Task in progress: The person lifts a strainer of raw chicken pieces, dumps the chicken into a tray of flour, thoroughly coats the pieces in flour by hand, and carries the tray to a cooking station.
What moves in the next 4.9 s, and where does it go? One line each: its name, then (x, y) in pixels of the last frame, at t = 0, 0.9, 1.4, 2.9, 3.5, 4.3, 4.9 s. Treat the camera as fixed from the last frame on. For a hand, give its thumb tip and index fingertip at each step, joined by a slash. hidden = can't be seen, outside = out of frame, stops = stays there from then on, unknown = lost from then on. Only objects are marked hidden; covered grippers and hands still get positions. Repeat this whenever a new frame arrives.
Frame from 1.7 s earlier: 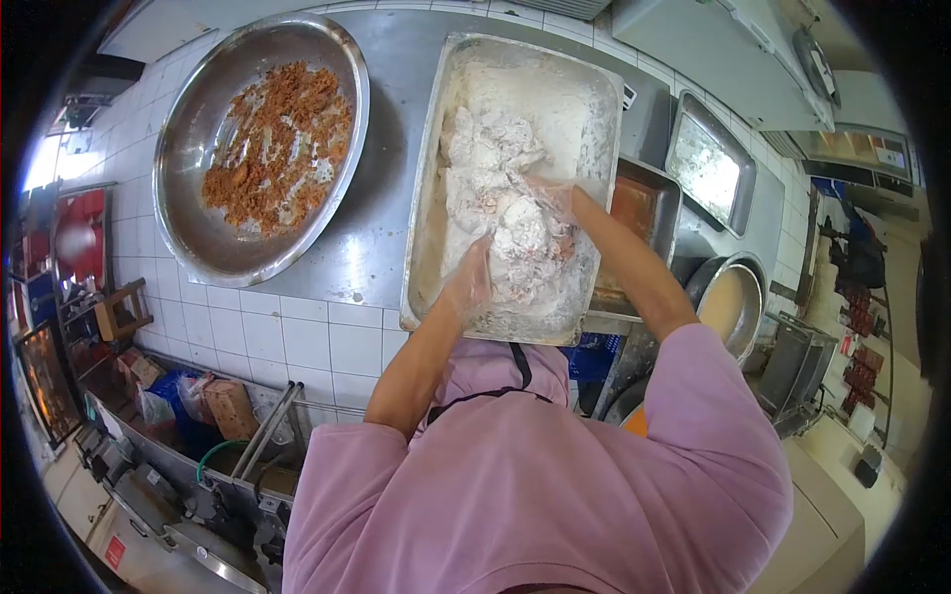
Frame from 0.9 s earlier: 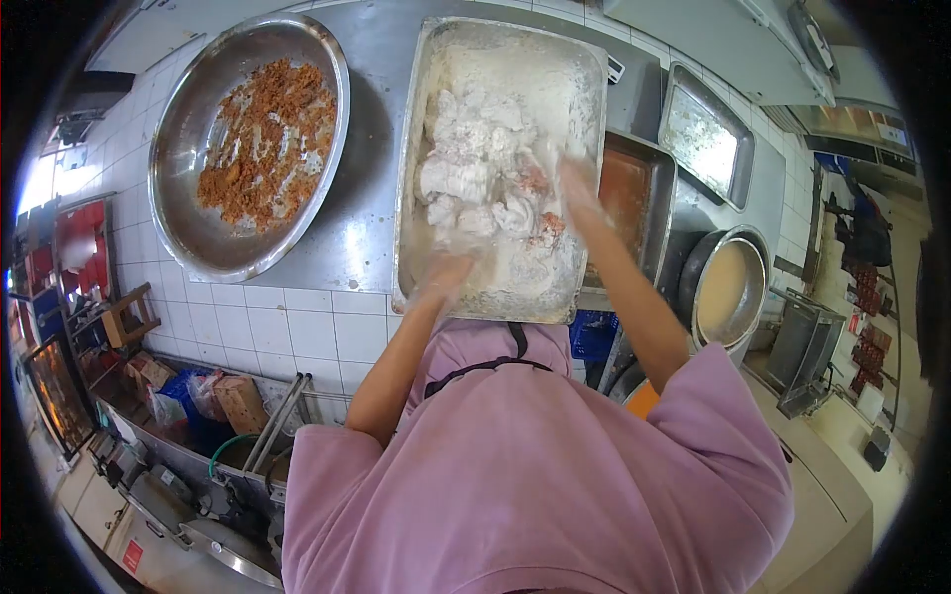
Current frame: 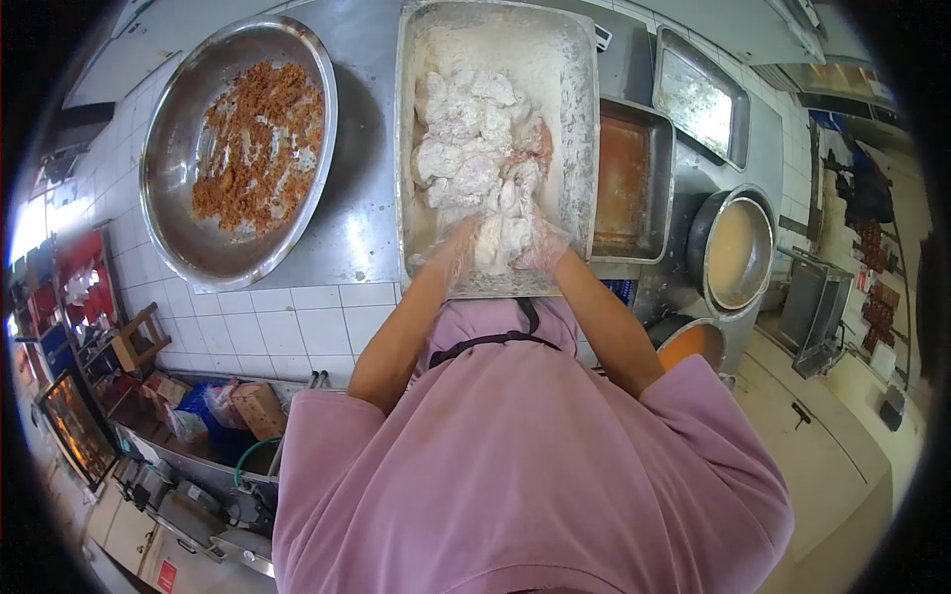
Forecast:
pile of floured chicken pieces: (481, 166) (475, 141) (479, 141) (486, 126) (496, 126) (493, 136) (507, 141)
left hand: (486, 216)/(500, 222) (434, 204)/(444, 194) (427, 138)/(445, 131) (444, 99)/(461, 91) (448, 122)/(446, 125) (458, 119)/(476, 119) (462, 202)/(456, 205)
right hand: (508, 205)/(489, 205) (508, 68)/(530, 76) (484, 75)/(481, 90) (448, 62)/(441, 72) (514, 65)/(500, 56) (492, 88)/(481, 109) (533, 80)/(541, 69)

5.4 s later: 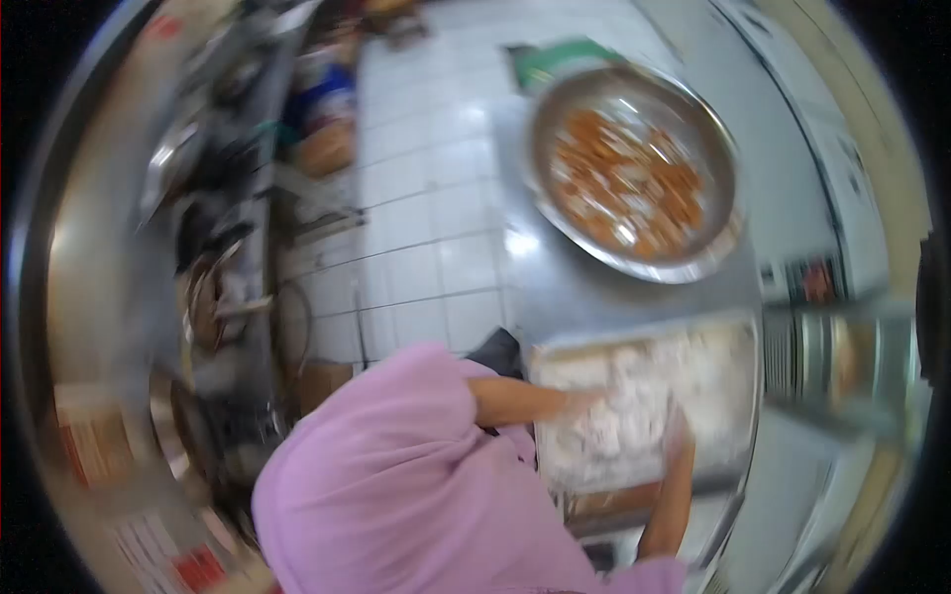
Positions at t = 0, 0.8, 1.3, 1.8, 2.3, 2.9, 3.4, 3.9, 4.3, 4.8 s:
pile of floured chicken pieces: (632, 413) (656, 395) (647, 385) (658, 394) (668, 395) (672, 398) (660, 393) (679, 396) (651, 394) (656, 391)
left hand: (616, 387)/(615, 398) (612, 390)/(610, 394) (637, 352)/(630, 355) (674, 384)/(667, 371) (682, 344)/(683, 357) (699, 370)/(696, 377) (697, 354)/(689, 340) (709, 370)/(707, 356) (616, 371)/(609, 354) (655, 392)/(655, 406)
right hand: (670, 397)/(666, 397) (698, 425)/(683, 417) (699, 382)/(690, 393) (690, 393)/(682, 382) (713, 386)/(711, 390) (708, 389)/(684, 388) (719, 370)/(722, 376) (718, 391)/(714, 387) (715, 393)/(710, 404) (691, 393)/(695, 403)

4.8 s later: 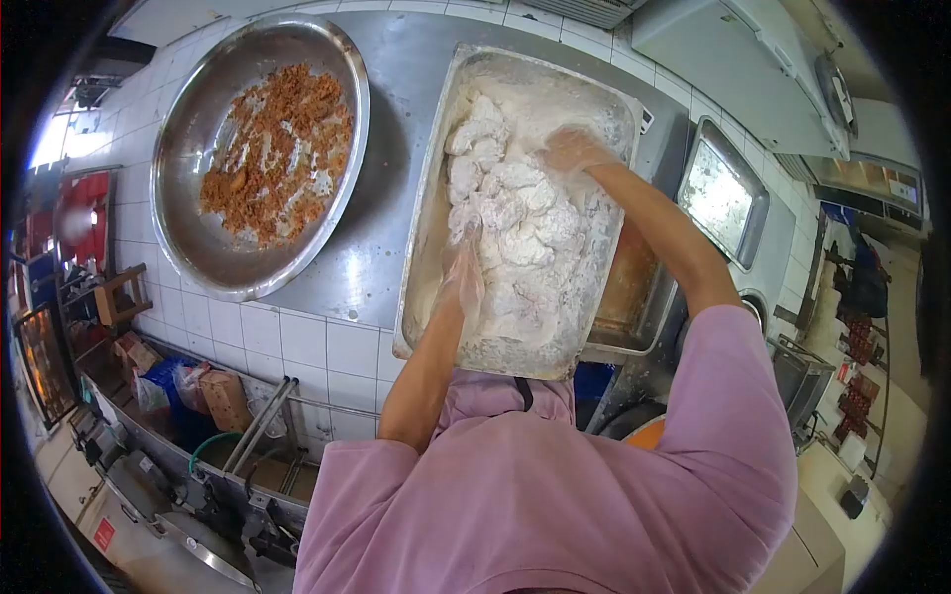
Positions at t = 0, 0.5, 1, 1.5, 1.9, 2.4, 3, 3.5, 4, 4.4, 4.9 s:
pile of floured chicken pieces: (510, 205) (513, 204) (513, 199) (499, 196) (508, 210) (497, 201) (493, 208) (499, 226) (500, 219) (494, 195) (502, 213)
left hand: (498, 223)/(522, 220) (487, 196)/(512, 191) (505, 207)/(500, 188) (491, 275)/(498, 282) (503, 249)/(537, 252) (476, 260)/(473, 253) (491, 293)/(469, 301) (486, 287)/(499, 294) (460, 275)/(466, 273) (455, 251)/(449, 253) (481, 229)/(509, 237)
right hand: (536, 155)/(556, 148) (533, 156)/(523, 173) (553, 154)/(539, 165) (540, 186)/(555, 192) (535, 199)/(522, 210) (533, 224)/(523, 225) (518, 289)/(524, 283) (517, 304)/(501, 298) (551, 291)/(527, 295) (537, 242)/(553, 244) (532, 251)/(508, 245)

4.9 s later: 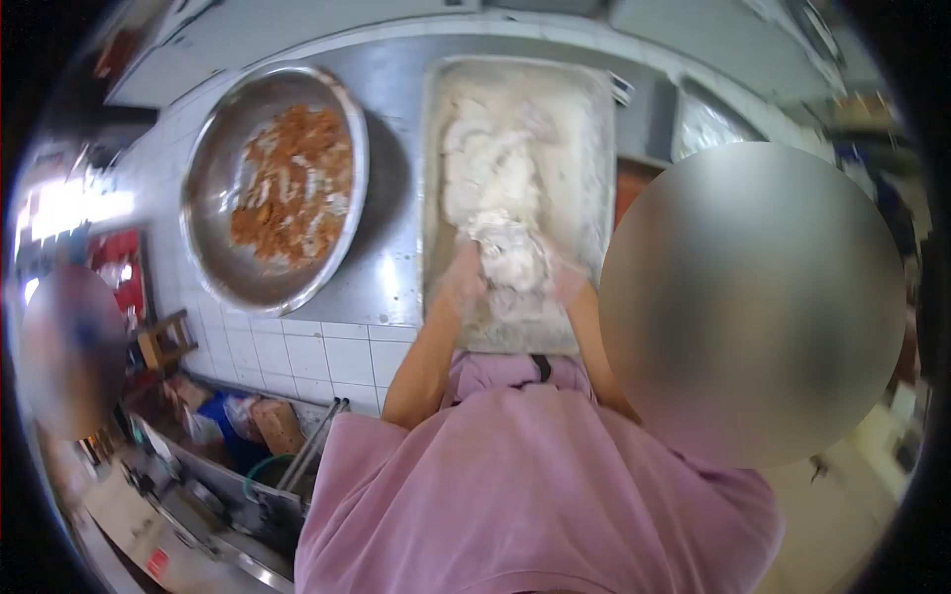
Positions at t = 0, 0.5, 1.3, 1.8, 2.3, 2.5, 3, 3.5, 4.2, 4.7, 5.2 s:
pile of floured chicken pieces: (498, 200) (512, 211) (518, 209) (506, 199) (509, 188) (513, 189) (513, 190) (516, 178) (503, 202) stops
left hand: (479, 217)/(508, 221) (476, 235)/(475, 250) (507, 210)/(493, 203) (482, 247)/(464, 228) (479, 172)/(490, 179) (503, 169)/(506, 173) (479, 147)/(478, 142) (500, 145)/(502, 141) (488, 262)/(476, 251) (506, 243)/(517, 249) (488, 270)/(473, 251)
right hand: (531, 230)/(511, 230) (547, 192)/(566, 197) (533, 205)/(524, 215) (550, 174)/(569, 188) (520, 145)/(527, 152) (532, 156)/(516, 155) (520, 105)/(538, 110) (540, 126)/(524, 123) (538, 191)/(557, 198) (540, 214)/(521, 211) (559, 248)/(553, 249)

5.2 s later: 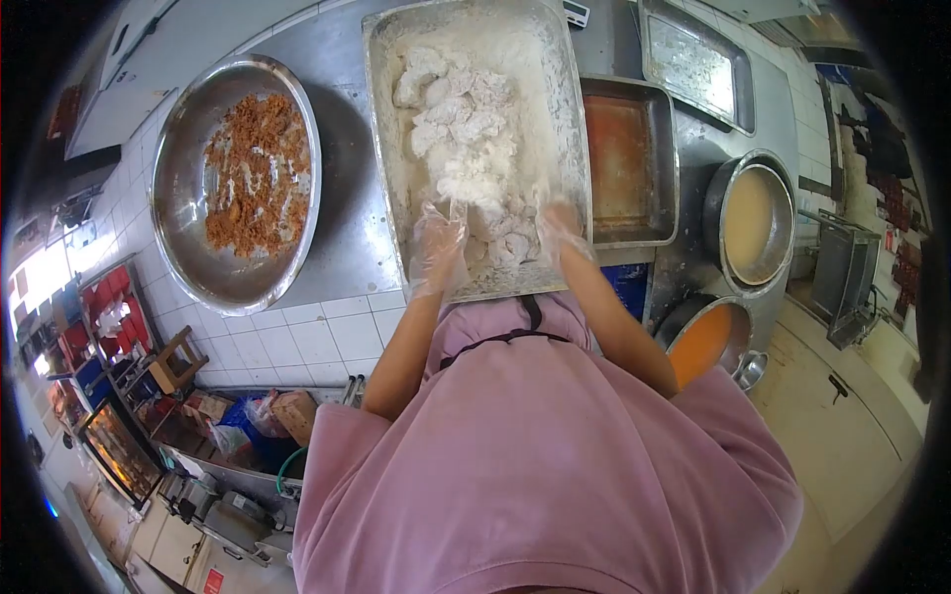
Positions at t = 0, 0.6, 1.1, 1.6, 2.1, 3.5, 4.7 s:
left hand: (463, 215)/(445, 199) (479, 226)/(488, 225) (452, 219)/(455, 223) (480, 218)/(481, 217) (457, 224)/(440, 213) (458, 191)/(442, 176) (490, 197)/(475, 201)
right hand: (534, 179)/(529, 182) (505, 208)/(480, 208) (514, 221)/(517, 226) (507, 204)/(489, 208) (521, 202)/(529, 208) (503, 146)/(508, 149) (511, 137)/(515, 125)

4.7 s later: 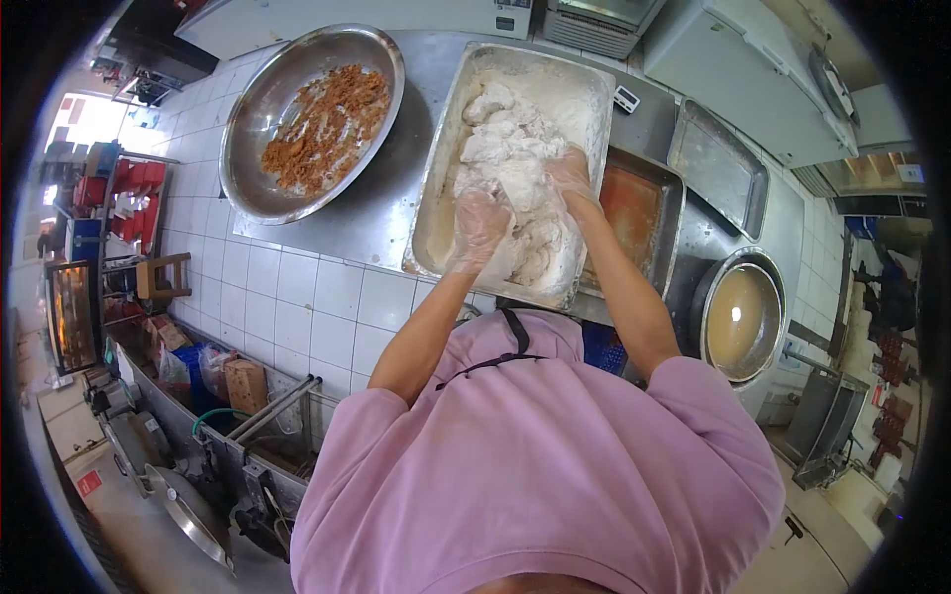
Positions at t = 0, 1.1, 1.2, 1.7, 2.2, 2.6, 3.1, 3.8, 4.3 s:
rectangular metal tray of flour: (511, 174) (511, 174) (511, 174) (511, 174) (511, 174) (511, 174) (518, 178) (506, 182) (423, 274)
pile of floured chicken pieces: (513, 171) (505, 178) (505, 178) (505, 178) (505, 178) (505, 178) (505, 178) (505, 178) (429, 276)
left hand: (508, 196)/(495, 197) (552, 234)/(545, 243) (552, 232)/(546, 240) (540, 206)/(523, 224) (545, 231)/(537, 234) (513, 234)/(511, 225) (451, 280)/(433, 290) (444, 287)/(447, 284) (328, 365)/(344, 358)
right hand: (541, 161)/(547, 155) (561, 138)/(529, 138) (563, 142)/(525, 144) (517, 148)/(524, 142) (519, 155)/(524, 154) (534, 168)/(537, 153) (540, 55)/(545, 34) (530, 60)/(550, 60) (489, 130)/(512, 130)

